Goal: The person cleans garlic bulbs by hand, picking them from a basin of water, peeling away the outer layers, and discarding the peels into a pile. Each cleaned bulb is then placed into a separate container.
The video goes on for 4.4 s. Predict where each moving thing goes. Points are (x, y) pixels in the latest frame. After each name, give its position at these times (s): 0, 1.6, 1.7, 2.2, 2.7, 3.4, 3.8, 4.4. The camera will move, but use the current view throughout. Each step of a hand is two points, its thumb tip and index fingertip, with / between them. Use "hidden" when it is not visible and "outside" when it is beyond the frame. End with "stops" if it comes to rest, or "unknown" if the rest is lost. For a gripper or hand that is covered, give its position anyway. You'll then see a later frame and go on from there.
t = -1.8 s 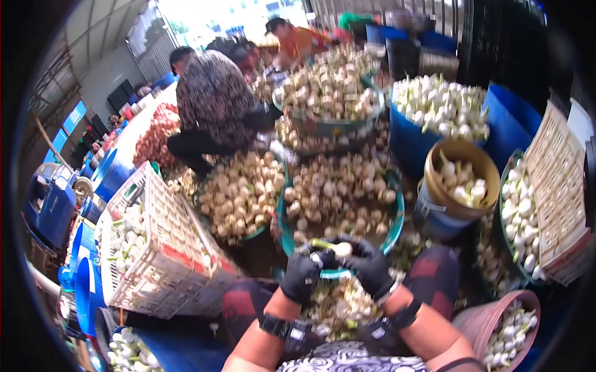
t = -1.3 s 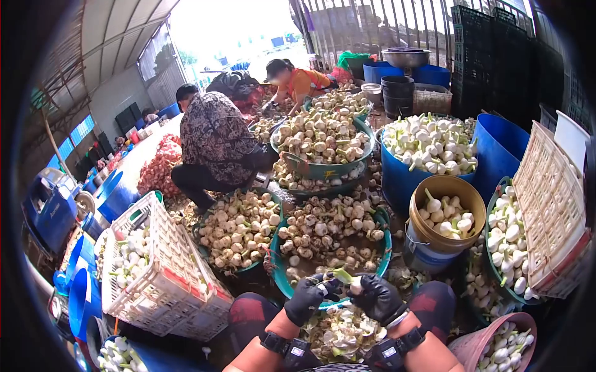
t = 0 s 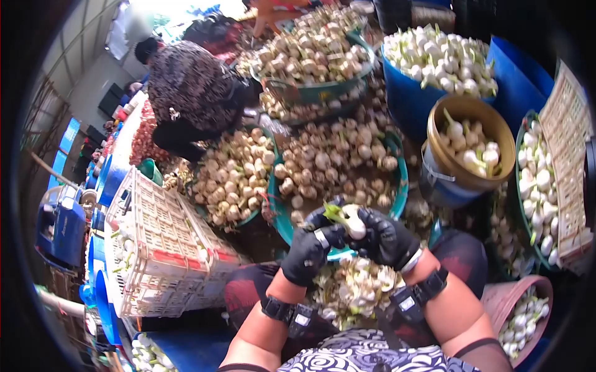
garlic bulb with green stem: (353, 223) (365, 208) (501, 246) hidden hidden hidden hidden hidden
garlic bulb with green stem: hidden hidden hidden (345, 221) (363, 221) (366, 226) stops
left hand: (338, 228)/(345, 210) (356, 207)/(356, 193) (390, 196)/(398, 187) (339, 219)/(335, 209) (352, 218)/(359, 212) (351, 224)/(355, 222) (351, 230)/(354, 225) (352, 231)/(354, 219)
right hand: (360, 222)/(348, 217) (376, 249)/(374, 248) (369, 273)/(368, 271) (372, 255)/(370, 249) (356, 240)/(367, 206) (365, 235)/(365, 210) (373, 223)/(362, 218) (376, 216)/(369, 214)

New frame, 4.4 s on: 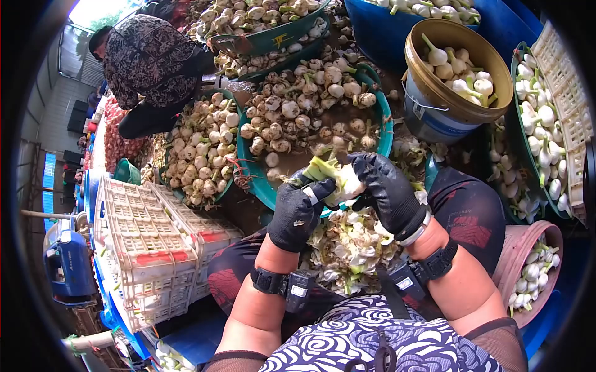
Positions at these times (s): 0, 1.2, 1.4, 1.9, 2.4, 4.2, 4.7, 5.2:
garlic bulb with green stem: (346, 182) (346, 190) (309, 165) (353, 165) (370, 107) hidden hidden hidden
garlic bulb with green stem: hidden hidden hidden hidden hidden (340, 169) (346, 173) (342, 207)
left hand: (331, 188)/(331, 173) (314, 187)/(327, 183) (287, 167)/(301, 160) (335, 181)/(334, 165) (348, 136)/(347, 107) (318, 186)/(324, 177) (331, 184)/(333, 175) (318, 192)/(324, 177)
right hand: (357, 166)/(348, 164) (365, 162)/(357, 157) (367, 200)/(358, 193) (367, 168)/(368, 175) (363, 224)/(360, 222) (342, 177)/(342, 151) (348, 176)/(345, 152) (351, 183)/(333, 198)

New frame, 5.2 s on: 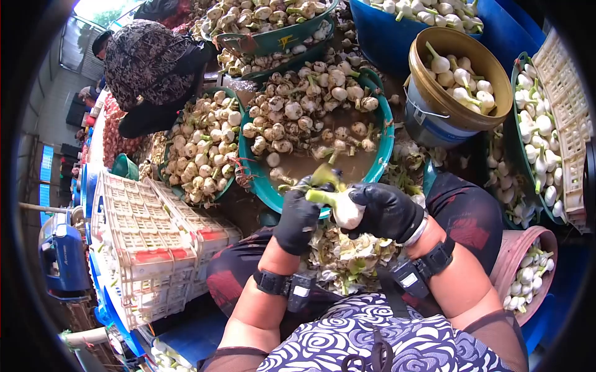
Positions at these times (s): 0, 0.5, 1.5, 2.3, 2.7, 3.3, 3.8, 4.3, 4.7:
garlic bulb with green stem: (346, 207) (323, 185) (414, 54) hidden hidden hidden hidden hidden hidden
garlic bulb with green stem: hidden hidden hidden (348, 149) (347, 179) (346, 178) (348, 187) (353, 192) (325, 188)
left hand: (324, 193)/(329, 178) (299, 175)/(308, 170) (349, 83)/(352, 65) (331, 153)/(331, 154) (321, 173)/(330, 167) (329, 181)/(330, 171) (325, 185)/(328, 178) (318, 192)/(325, 170) (308, 176)/(314, 168)
right hand: (357, 185)/(339, 199) (346, 218)/(348, 207) (378, 178)/(381, 174) (373, 177)/(377, 155) (345, 195)/(345, 160) (350, 175)/(344, 160) (363, 169)/(345, 172) (363, 170)/(341, 180) (346, 200)/(342, 191)

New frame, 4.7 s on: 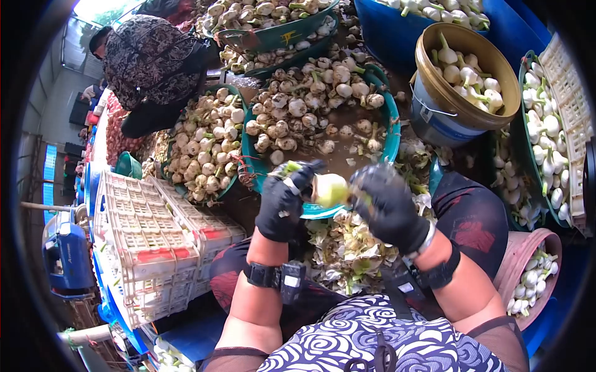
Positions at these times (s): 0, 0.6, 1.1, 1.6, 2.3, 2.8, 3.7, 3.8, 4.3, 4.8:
garlic bulb with green stem: (330, 190) (353, 172) (336, 179) (353, 190) (476, 36) hidden hidden hidden hidden hidden
garlic bulb with green stem: hidden hidden hidden hidden hidden hidden (352, 187) (353, 189) (354, 186) (352, 207)
left hand: (312, 177)/(317, 168) (333, 171)/(335, 158) (315, 166)/(323, 158) (344, 176)/(346, 163) (321, 85)/(332, 78) (293, 190)/(297, 177) (327, 181)/(335, 174) (332, 187)/(339, 179) (338, 190)/(339, 173) (323, 185)/(328, 172)
right hand: (351, 202)/(347, 193) (362, 185)/(369, 163) (358, 211)/(360, 205) (365, 192)/(368, 182) (368, 245)/(365, 233) (362, 236)/(361, 218) (348, 204)/(353, 174) (352, 200)/(355, 173) (345, 206)/(354, 170) (357, 180)/(341, 202)

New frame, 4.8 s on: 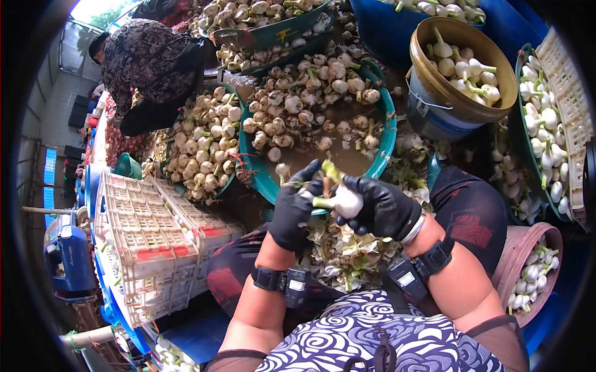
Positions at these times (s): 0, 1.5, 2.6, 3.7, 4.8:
garlic bulb with green stem: (346, 201) (540, 258) hidden hidden hidden
garlic bulb with green stem: (282, 170) hidden hidden (331, 174) (343, 189)
left hand: (317, 180)/(322, 166) (412, 151)/(425, 124) (287, 180)/(286, 175) (309, 172)/(315, 165) (315, 191)/(317, 175)
right hand: (350, 174)/(335, 196) (342, 208)/(344, 202) (348, 200)/(349, 187) (329, 188)/(332, 157) (354, 171)/(337, 180)

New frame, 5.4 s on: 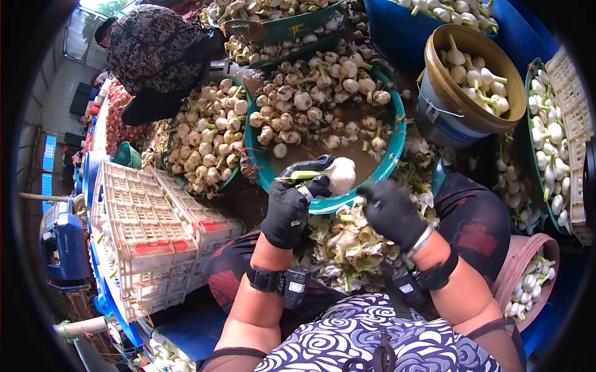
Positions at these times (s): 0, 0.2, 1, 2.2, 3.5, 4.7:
garlic bulb with green stem: (338, 175) (350, 180) (331, 166) hidden hidden hidden
garlic bulb with green stem: hidden hidden hidden (382, 171) (369, 172) (352, 199)
left hand: (325, 181)/(324, 163) (341, 190)/(338, 170) (326, 168)/(327, 149) (367, 167)/(372, 160) (348, 180)/(353, 172) (344, 186)/(344, 169)
right hand: (363, 207)/(361, 197) (362, 197)/(362, 178) (367, 247)/(363, 242) (375, 180)/(382, 152) (365, 181)/(365, 155) (352, 186)/(343, 178)

